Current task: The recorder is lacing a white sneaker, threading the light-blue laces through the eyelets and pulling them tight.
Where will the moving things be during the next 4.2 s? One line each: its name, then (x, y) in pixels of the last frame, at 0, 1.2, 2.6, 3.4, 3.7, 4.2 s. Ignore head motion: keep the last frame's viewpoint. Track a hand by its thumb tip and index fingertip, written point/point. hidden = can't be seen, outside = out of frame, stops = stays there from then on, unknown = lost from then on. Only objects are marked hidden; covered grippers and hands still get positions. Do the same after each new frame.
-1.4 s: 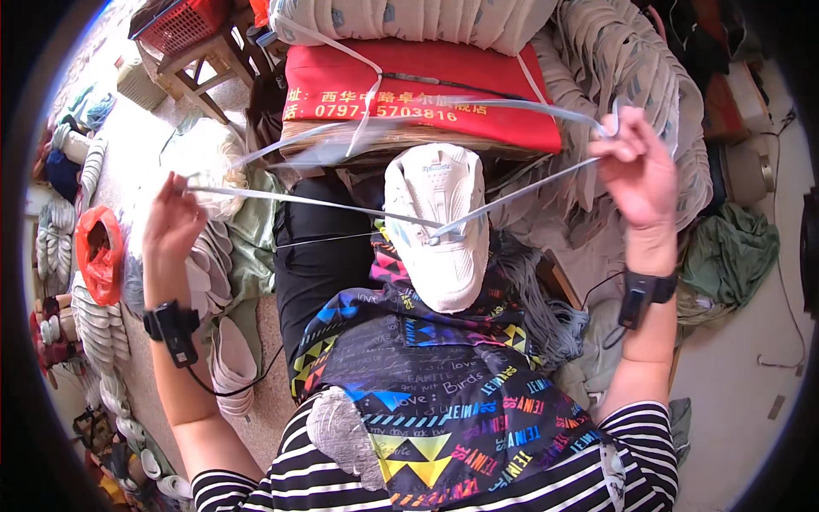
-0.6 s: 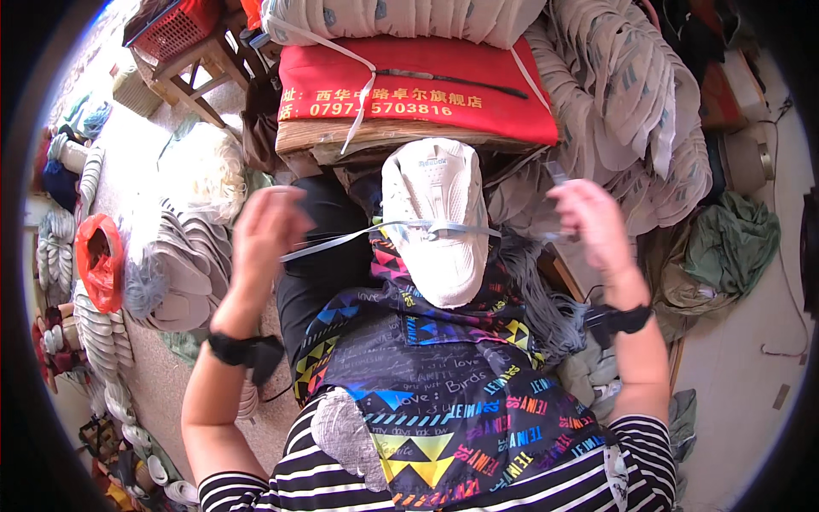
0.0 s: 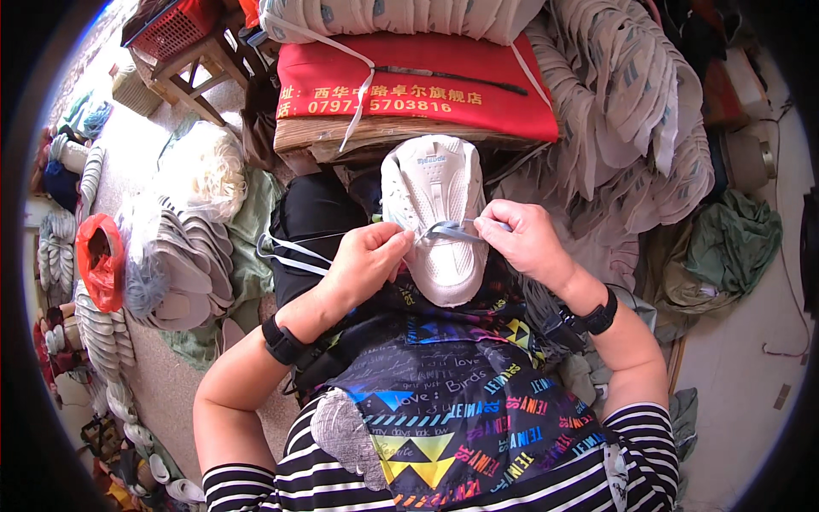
light-blue shoelace: (444, 230) (442, 226) (446, 225) (440, 220) (432, 223) (424, 218)
left hand: (410, 232)/(411, 256) (407, 233)/(402, 224) outside/(424, 77) outside/(504, 45) (479, 9)/(512, 83) (487, 29)/(519, 100)
right hand: (480, 221)/(487, 229) (469, 216)/(471, 203) (553, 107)/(548, 88) (464, 227)/(467, 213) (441, 233)/(441, 209) (432, 263)/(442, 254)

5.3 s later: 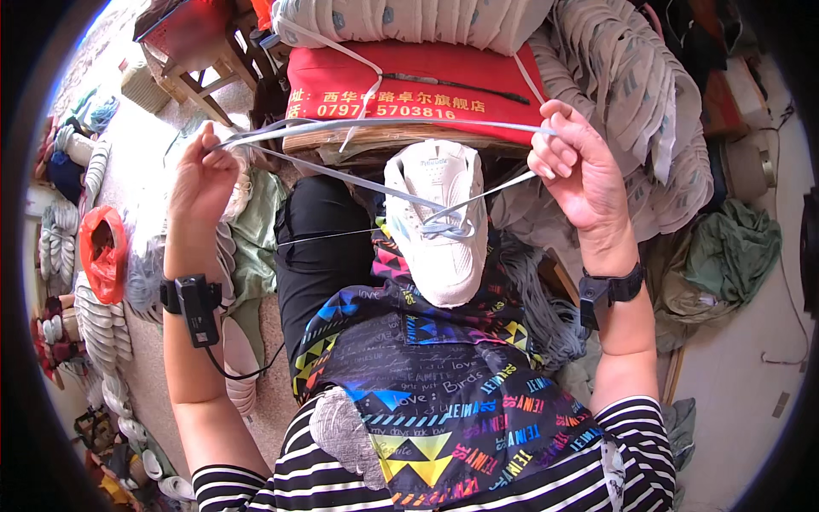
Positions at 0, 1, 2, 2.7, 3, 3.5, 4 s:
left hand: (200, 131)/(213, 121) (143, 207)/(147, 199) (100, 277)/(97, 269) (220, 199)/(230, 193) (385, 205)/(393, 215) (409, 226)/(409, 247) (395, 220)/(404, 190)
right hand: (562, 121)/(547, 109) (563, 169)/(551, 158) (620, 122)/(606, 112) (673, 174)/(670, 155) (481, 205)/(480, 208) (477, 211)/(487, 208) (472, 200)/(464, 187)

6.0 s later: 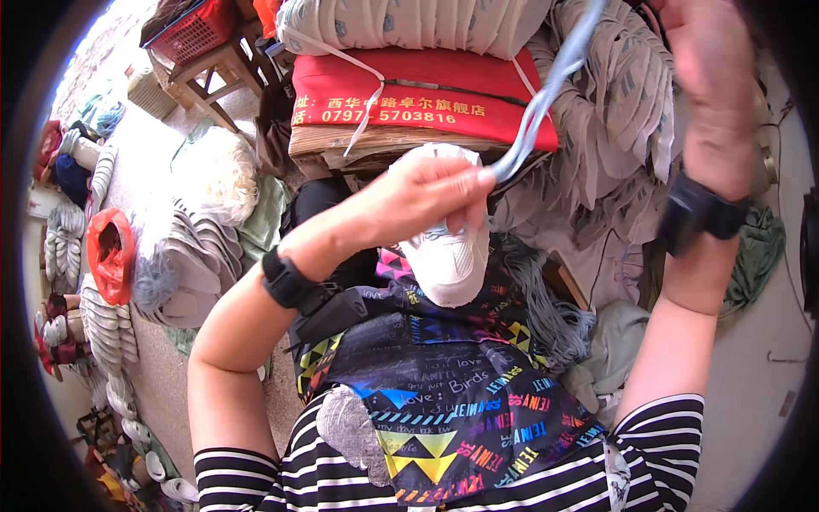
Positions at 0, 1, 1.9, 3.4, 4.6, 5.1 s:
light-blue shoelace: (493, 175) (419, 217) (426, 220) (437, 217) (442, 218) (437, 225)
left hand: (479, 164)/(469, 212) (462, 83)/(474, 134) (396, 29)/(434, 79) (192, 169)/(207, 161) (294, 189)/(311, 187) (388, 213)/(397, 225)

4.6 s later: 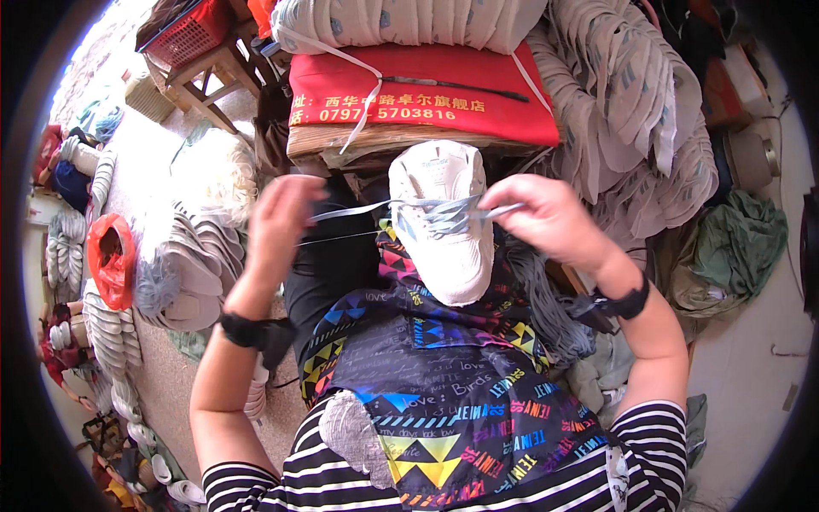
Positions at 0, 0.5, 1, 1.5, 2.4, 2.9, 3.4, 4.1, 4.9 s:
light-blue shoelace: (445, 215) (440, 222) (444, 218) (447, 223) (444, 224) (447, 220) (436, 222) (424, 213) (430, 222)
left hand: (294, 187)/(311, 184) (390, 211)/(399, 222) (350, 189)/(367, 199) (408, 224)/(412, 240) (402, 217)/(413, 200) (418, 210)/(408, 209) (397, 145)/(409, 163) (378, 186)/(387, 181) (393, 213)/(397, 213)
right hand: (510, 209)/(497, 200) (470, 227)/(461, 218) (478, 215)/(479, 200) (490, 193)/(484, 196) (485, 205)/(462, 181) (482, 188)/(477, 180) (467, 198)/(476, 188) (445, 194)/(449, 186) (460, 196)/(451, 175)

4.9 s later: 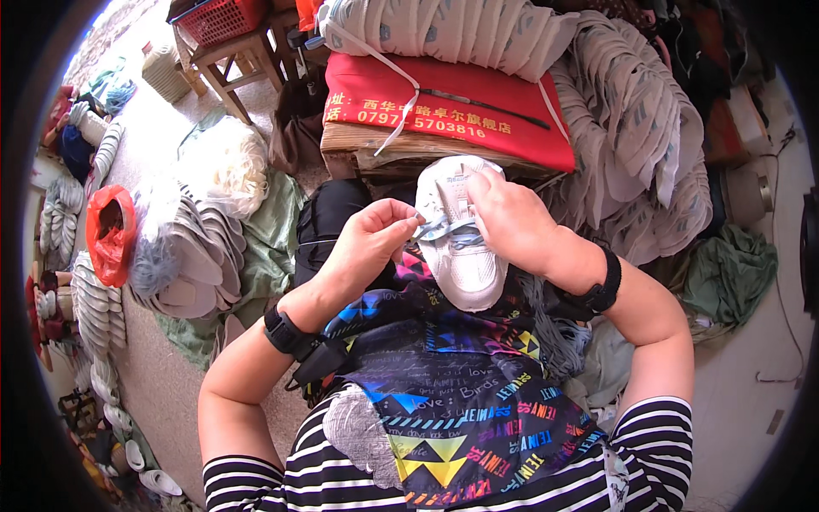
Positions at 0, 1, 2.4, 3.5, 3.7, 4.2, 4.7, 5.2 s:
light-blue shoelace: (453, 230) (453, 234) (446, 231) (477, 226) stops
left hand: (421, 217)/(423, 219) (433, 222)/(434, 225) (429, 227)/(426, 222) (454, 213)/(449, 205) (454, 211)/(454, 200) (452, 209)/(450, 200) (461, 212)/(460, 204) (420, 247)/(420, 234)
right hand: (482, 210)/(475, 189) (472, 206)/(463, 193) (459, 214)/(447, 192) (487, 172)/(487, 149) (497, 210)/(496, 184) (497, 220)/(503, 204) (492, 214)/(502, 202) (519, 209)/(526, 193)

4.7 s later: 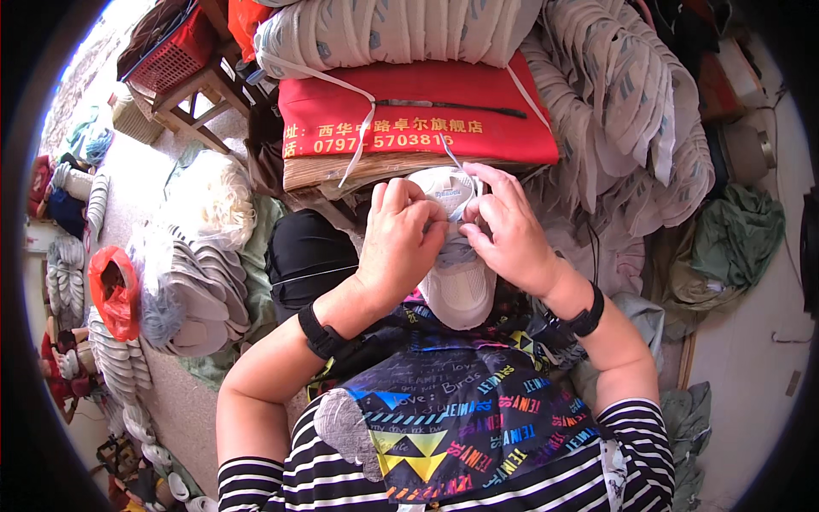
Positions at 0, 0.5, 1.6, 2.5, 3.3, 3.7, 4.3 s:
light-blue shoelace: (456, 237) (453, 241) (456, 234) (460, 236) (442, 235) (439, 233) (444, 241)
left hand: (439, 228)/(436, 220) (404, 267)/(401, 256) (423, 241)/(413, 237) (443, 227)/(438, 211) (192, 206)/(195, 201) (235, 213)/(214, 196) (422, 232)/(419, 215)
right hand: (472, 224)/(479, 212) (498, 219)/(503, 201) (729, 163)/(731, 164) (486, 249)/(491, 235) (484, 238)/(484, 229) (477, 219)/(475, 205) (460, 232)/(464, 221)

